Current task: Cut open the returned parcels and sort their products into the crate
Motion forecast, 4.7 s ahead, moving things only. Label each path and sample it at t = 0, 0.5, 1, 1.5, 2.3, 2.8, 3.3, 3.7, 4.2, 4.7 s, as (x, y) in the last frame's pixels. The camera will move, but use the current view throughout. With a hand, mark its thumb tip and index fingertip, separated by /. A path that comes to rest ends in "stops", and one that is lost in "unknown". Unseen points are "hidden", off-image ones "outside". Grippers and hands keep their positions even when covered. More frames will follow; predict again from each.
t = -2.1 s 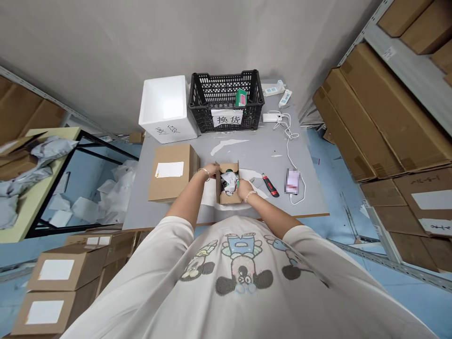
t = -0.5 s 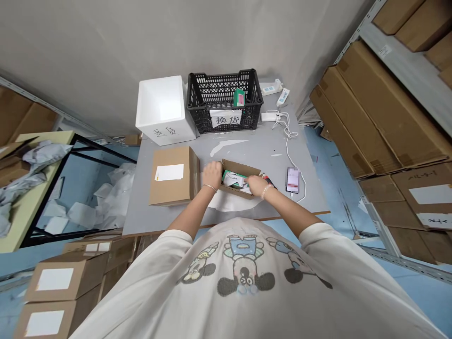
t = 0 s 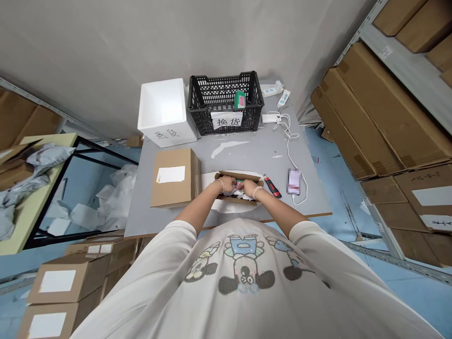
opened brown cardboard box: (239, 186) (236, 186) (233, 187) (235, 187) (226, 161) (222, 156) stops
green and white product box: (239, 184) (233, 185) (232, 186) (235, 176) (265, 192) (247, 191) (239, 188) (241, 192) (241, 187) (242, 187)
crumpled white packing paper: (239, 192) hidden hidden hidden (233, 163) (233, 163) hidden hidden hidden hidden
left hand: (234, 190)/(236, 186) (231, 202)/(239, 195) (232, 201)/(239, 197) (230, 199)/(236, 193) (223, 176)/(225, 170) (234, 185)/(241, 171) (237, 185)/(230, 174) (229, 185)/(227, 186) (245, 195)/(239, 178) (244, 191)/(238, 178)
right hand: (243, 191)/(239, 190) (242, 190)/(239, 183) (242, 191)/(240, 183) (243, 184)/(239, 169) (269, 185)/(267, 188) (249, 186)/(244, 191) (253, 194)/(253, 193) (252, 193)/(250, 193) (241, 197)/(245, 182) (240, 197)/(243, 185)

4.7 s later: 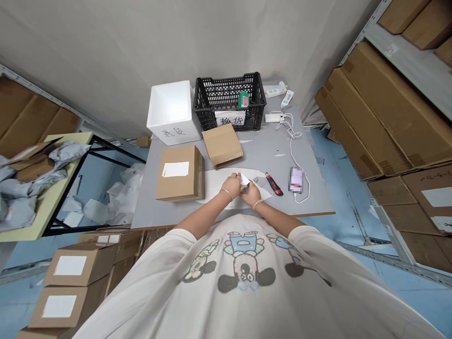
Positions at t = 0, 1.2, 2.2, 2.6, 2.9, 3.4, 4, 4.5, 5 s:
green and white product box: (243, 183) (239, 181) (240, 185) (239, 185) (238, 184) (234, 183) (235, 182) (226, 178) (240, 181)
light green bottle: hidden hidden (243, 185) (244, 184) (249, 177) (269, 170) (247, 176) (245, 179) (245, 182)
left hand: (245, 186)/(240, 174) (245, 181)/(226, 169) (246, 197)/(241, 179) (245, 196)/(240, 179) (244, 196)/(238, 176) (238, 195)/(230, 177) (242, 193)/(235, 175) (235, 188)/(233, 172) (245, 193)/(240, 175)
right hand: (241, 193)/(245, 181) (249, 179)/(247, 180) (246, 192)/(246, 181) (245, 191)/(245, 182) (254, 169)/(257, 165) (282, 158)/(272, 164) (248, 175)/(255, 163) (262, 185)/(251, 174) (247, 189)/(248, 182)

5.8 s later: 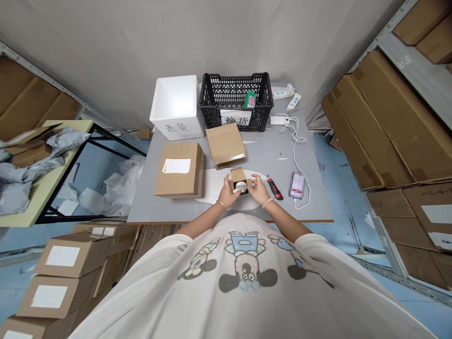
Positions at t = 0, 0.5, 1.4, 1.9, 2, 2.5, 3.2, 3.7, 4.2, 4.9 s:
green and white product box: (239, 183) (238, 184) (239, 183) (239, 184) (238, 184) (241, 186) (240, 187) (240, 187) (248, 88) (237, 103)
left hand: (240, 191)/(229, 174) (233, 194)/(230, 182) (238, 201)/(242, 199) (228, 187)/(226, 185) (228, 186)/(229, 188) (236, 191)/(236, 180) (240, 197)/(239, 194) (238, 194)/(238, 188) (218, 185)/(217, 181) (218, 192)/(220, 188)
right hand: (248, 187)/(250, 177) (248, 187)/(249, 183) (247, 187)/(247, 182) (242, 193)/(242, 185) (245, 191)/(242, 185) (249, 188)/(244, 179) (247, 197)/(243, 193) (244, 195)/(239, 181) (251, 93)/(261, 80) (237, 105)/(238, 98)

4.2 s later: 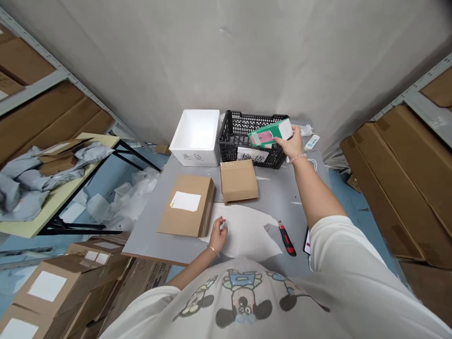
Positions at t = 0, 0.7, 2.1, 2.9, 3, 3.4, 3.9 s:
opened brown cardboard box: (239, 181) (239, 181) (248, 217) (256, 235) (256, 236) (241, 237) (240, 242)
green and white product box: (270, 135) (254, 139) stops
left hand: (226, 228)/(225, 222) (225, 236)/(227, 232) (235, 230)/(229, 220) (220, 240)/(222, 239) (226, 234)/(225, 234) (229, 237)/(227, 235) (226, 241)/(223, 242)
right hand: (273, 141)/(284, 130) (256, 142)/(257, 135) (263, 231)/(267, 223) (279, 249)/(276, 232) (276, 242)/(275, 228) (250, 246)/(252, 229) (248, 240)/(248, 231)

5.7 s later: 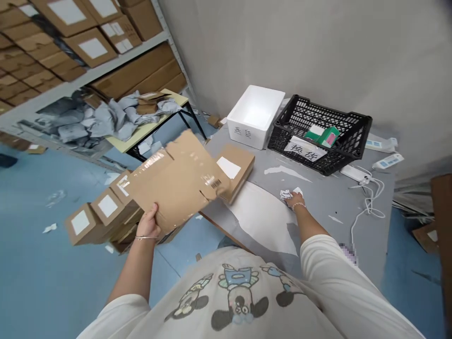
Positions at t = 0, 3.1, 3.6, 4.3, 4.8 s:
crumpled white packing paper: (290, 195) (214, 160) stops
sealed parcel with white label: (232, 170) (222, 170) (249, 183) (283, 214) (284, 215)
left hand: (158, 202)/(159, 201) (213, 167)/(218, 172) (236, 181)/(239, 181) (265, 207)/(263, 206) (263, 206)/(262, 205)
right hand: (285, 200)/(289, 194) (236, 177)/(237, 179) (262, 195)/(263, 193) (293, 223)/(290, 217) (303, 249)/(307, 244)

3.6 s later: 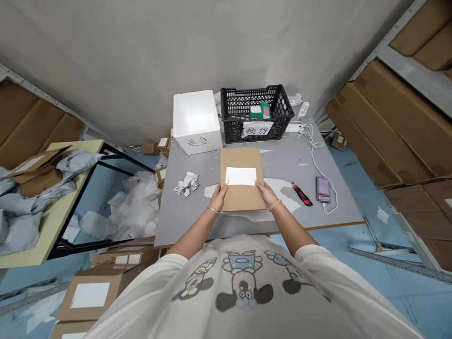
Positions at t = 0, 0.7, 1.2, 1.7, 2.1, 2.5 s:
sealed parcel with white label: (242, 179) (276, 184) (276, 184) (275, 184) (271, 177) (278, 183)
left hand: (227, 186)/(227, 184) (261, 190)/(258, 190) (259, 190)/(256, 190) (249, 188)/(256, 191) (261, 187)/(258, 180) (279, 203)/(278, 192)
right hand: (255, 181)/(253, 180) (286, 185)/(281, 183) (300, 199)/(299, 193) (288, 193)/(286, 190) (285, 194)/(280, 193) (289, 190)/(284, 192)

